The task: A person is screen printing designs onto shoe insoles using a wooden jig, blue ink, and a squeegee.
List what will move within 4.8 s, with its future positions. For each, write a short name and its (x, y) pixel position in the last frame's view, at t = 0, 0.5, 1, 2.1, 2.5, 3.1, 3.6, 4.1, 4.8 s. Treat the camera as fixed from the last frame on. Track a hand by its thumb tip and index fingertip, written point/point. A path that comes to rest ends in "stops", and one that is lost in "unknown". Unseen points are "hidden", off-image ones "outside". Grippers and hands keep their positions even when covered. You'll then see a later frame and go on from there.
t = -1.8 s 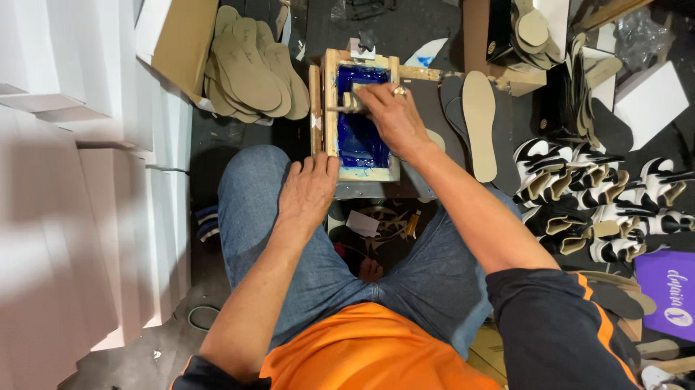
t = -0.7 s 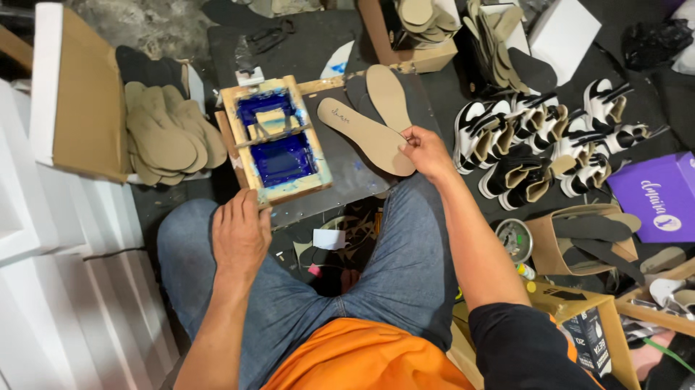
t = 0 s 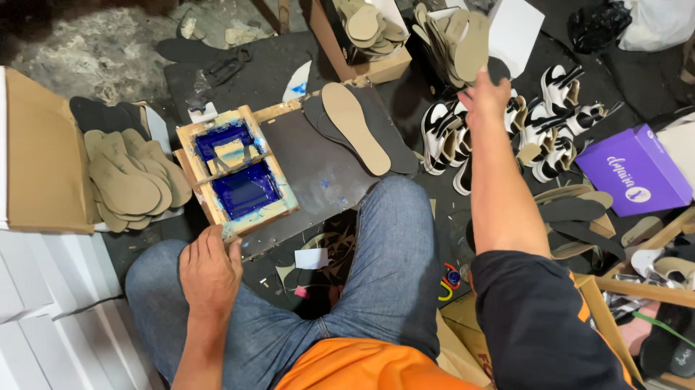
wooden squeegee with crossbar: (231, 159) (231, 159) (231, 159) (231, 159) (231, 159) (231, 159) (231, 159) (229, 168) (227, 193)
tan insole with black underside: (354, 128) (350, 128) (350, 117) (303, 170) (301, 172) (304, 172) (297, 177) stops
left hand: (236, 247)/(222, 234) (240, 246)/(220, 235) (238, 251)/(226, 237) (225, 235)/(190, 232) (225, 235)/(189, 232) (233, 242)/(196, 233) (245, 253)/(221, 231) (247, 253)/(228, 228) (237, 245)/(226, 228)
right hand: (486, 71)/(509, 87) (344, 134)/(357, 106) (358, 103)/(359, 94) (305, 185)/(311, 183) (301, 188)/(307, 183) (320, 191)/(325, 193) (316, 167)/(319, 151) (253, 183)/(231, 159) (256, 197)/(252, 191)

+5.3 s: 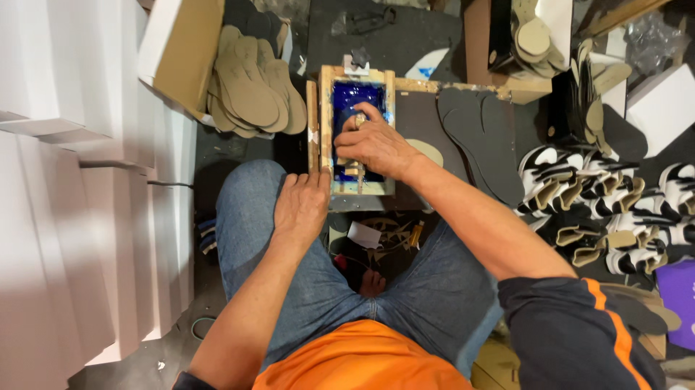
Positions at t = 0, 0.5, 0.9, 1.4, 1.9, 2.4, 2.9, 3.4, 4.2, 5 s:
wooden screen printing frame: (358, 132) (357, 131) (356, 133) (360, 129) (368, 130) (370, 128) (364, 130) (365, 129) (368, 130) (374, 123)
wooden squeegee with crossbar: (356, 152) (377, 150) (362, 115) (368, 116) stops
tan insole with black underside: (424, 154) (424, 154) (424, 154) (424, 154) (417, 163) (460, 148) (548, 139) hidden hidden hidden
tan insole with black underside: hidden hidden hidden hidden hidden hidden (504, 144) (504, 144) (473, 143) (430, 155)
right hand: (349, 151)/(348, 160) (363, 158)/(367, 166) (381, 118)/(364, 113) (406, 126)/(409, 113) (429, 167)/(431, 155) (481, 179)/(485, 169) (549, 169)/(555, 161) (514, 157)/(523, 149) (469, 156)/(465, 153) (472, 159)/(473, 149)

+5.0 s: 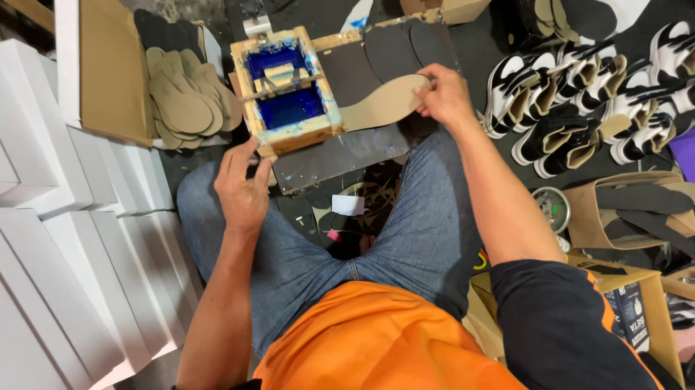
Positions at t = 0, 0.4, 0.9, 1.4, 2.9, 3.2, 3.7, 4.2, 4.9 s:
wooden screen printing frame: (287, 91) (286, 90) (287, 89) (286, 101) (284, 104) (278, 106) (277, 106) (287, 96) (289, 101)
wooden squeegee with crossbar: (281, 79) (281, 79) (281, 79) (280, 96) (286, 115) (276, 107) (267, 109) (280, 88) (280, 88)
tan insole with black underside: (375, 106) (354, 106) (354, 108) (361, 108) (361, 108) (361, 108) (361, 108) (362, 111) (417, 68)
left hand: (271, 163)/(258, 145) (272, 161)/(256, 146) (272, 162)/(257, 147) (285, 185)/(273, 172) (273, 186)/(277, 179) (274, 180)/(277, 182) (271, 177)/(269, 165) (284, 174)/(267, 155) (284, 176)/(268, 161)
right hand: (417, 96)/(415, 85) (376, 99)/(376, 91) (374, 97)/(382, 82) (309, 123)/(296, 100) (295, 123)/(308, 131) (296, 98)/(300, 109) (302, 133)/(287, 103) (384, 123)/(387, 98) (461, 110)/(460, 98)

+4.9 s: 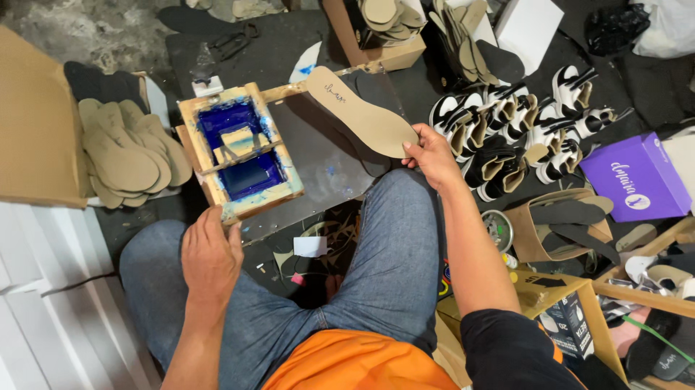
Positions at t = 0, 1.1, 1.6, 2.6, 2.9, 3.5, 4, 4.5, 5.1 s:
wooden screen printing frame: (240, 153) (238, 152) (233, 146) (233, 150) (231, 150) (230, 158) (227, 158) (222, 159) (229, 159)
wooden squeegee with crossbar: (240, 146) (240, 146) (240, 146) (240, 146) (240, 146) (218, 148) (237, 175) (228, 180) (226, 140)
tan insole with black underside: hidden (387, 114) (341, 117) (307, 160) (303, 168) stops
left hand: (239, 228)/(220, 214) (236, 229)/(221, 216) (220, 213)/(204, 202) (222, 213)/(203, 202) (226, 218)/(214, 224) (220, 234)/(230, 234) (233, 227)/(233, 232) (228, 229)/(233, 233) (226, 236)/(229, 228)
right hand: (406, 150)/(404, 139) (384, 119)/(390, 119) (348, 136)/(339, 132) (307, 188)/(310, 189) (323, 148)/(323, 143) (250, 145)/(234, 157) (248, 179)/(257, 181) (227, 179)/(240, 184) (252, 130)/(226, 133)

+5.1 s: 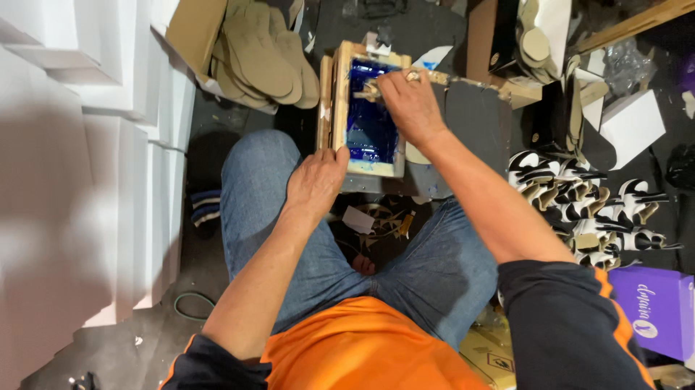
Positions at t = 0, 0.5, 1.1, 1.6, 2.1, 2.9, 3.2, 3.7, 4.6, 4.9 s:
wooden screen printing frame: (371, 109) (378, 107) (387, 109) (388, 108) (385, 109) (385, 110) (386, 112) (386, 110) (398, 104) (405, 105)
wooden squeegee with crossbar: (377, 91) (393, 98) stops
tan insole with black underside: (416, 155) (416, 155) (445, 142) (481, 128) (659, 113) hidden hidden hidden hidden hidden
tan insole with black underside: hidden hidden hidden hidden (487, 136) (458, 141) (509, 122) (492, 166) (482, 151) (435, 149)
left hand: (327, 174)/(338, 169) (341, 171)/(344, 159) (349, 176)/(348, 156) (349, 175)/(347, 156) (343, 177)/(344, 155) (345, 175)/(343, 158) (347, 176)/(344, 158) (345, 175)/(343, 157) (352, 159)/(347, 144) (359, 155)/(355, 140)
right hand: (400, 95)/(382, 86) (422, 100)/(431, 84) (467, 170)/(466, 160) (492, 162)/(494, 153) (648, 152)/(637, 155) (450, 162)/(463, 150) (485, 142)/(497, 136) (497, 171)/(490, 181) (503, 177)/(509, 164) (447, 154)/(453, 134)

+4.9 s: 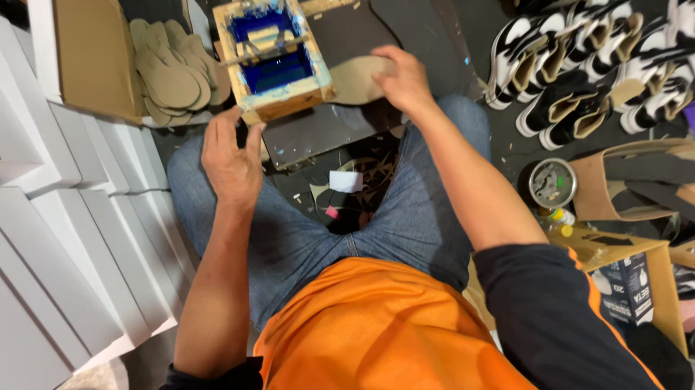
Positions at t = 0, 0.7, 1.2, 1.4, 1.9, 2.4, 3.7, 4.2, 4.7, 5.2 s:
wooden screen printing frame: (273, 56) (271, 56) (272, 57) (274, 67) (267, 71) (268, 70) (270, 66) (274, 64) (278, 64) (278, 68)
wooden squeegee with crossbar: (266, 42) (266, 42) (266, 42) (266, 42) (254, 69) (254, 89) (275, 53) stops
tan insole with black underside: (353, 81) (344, 81) (343, 84) (343, 84) (343, 84) (343, 84) (343, 84) (359, 81) (396, 45) outside
left hand: (259, 129)/(240, 118) (256, 126)/(239, 114) (263, 133)/(242, 123) (274, 148)/(259, 148) (256, 151)/(264, 154) (259, 152)/(266, 153) (277, 146)/(262, 141) (278, 148)/(261, 135) (279, 145)/(260, 135) (275, 152)/(258, 137)
right hand: (375, 80)/(370, 54) (360, 81)/(358, 58) (370, 58)/(375, 39) (305, 62)/(303, 47) (282, 68)/(264, 77) (258, 90)/(264, 107) (317, 43)/(311, 22) (397, 94)/(395, 80) (450, 79)/(451, 66) outside

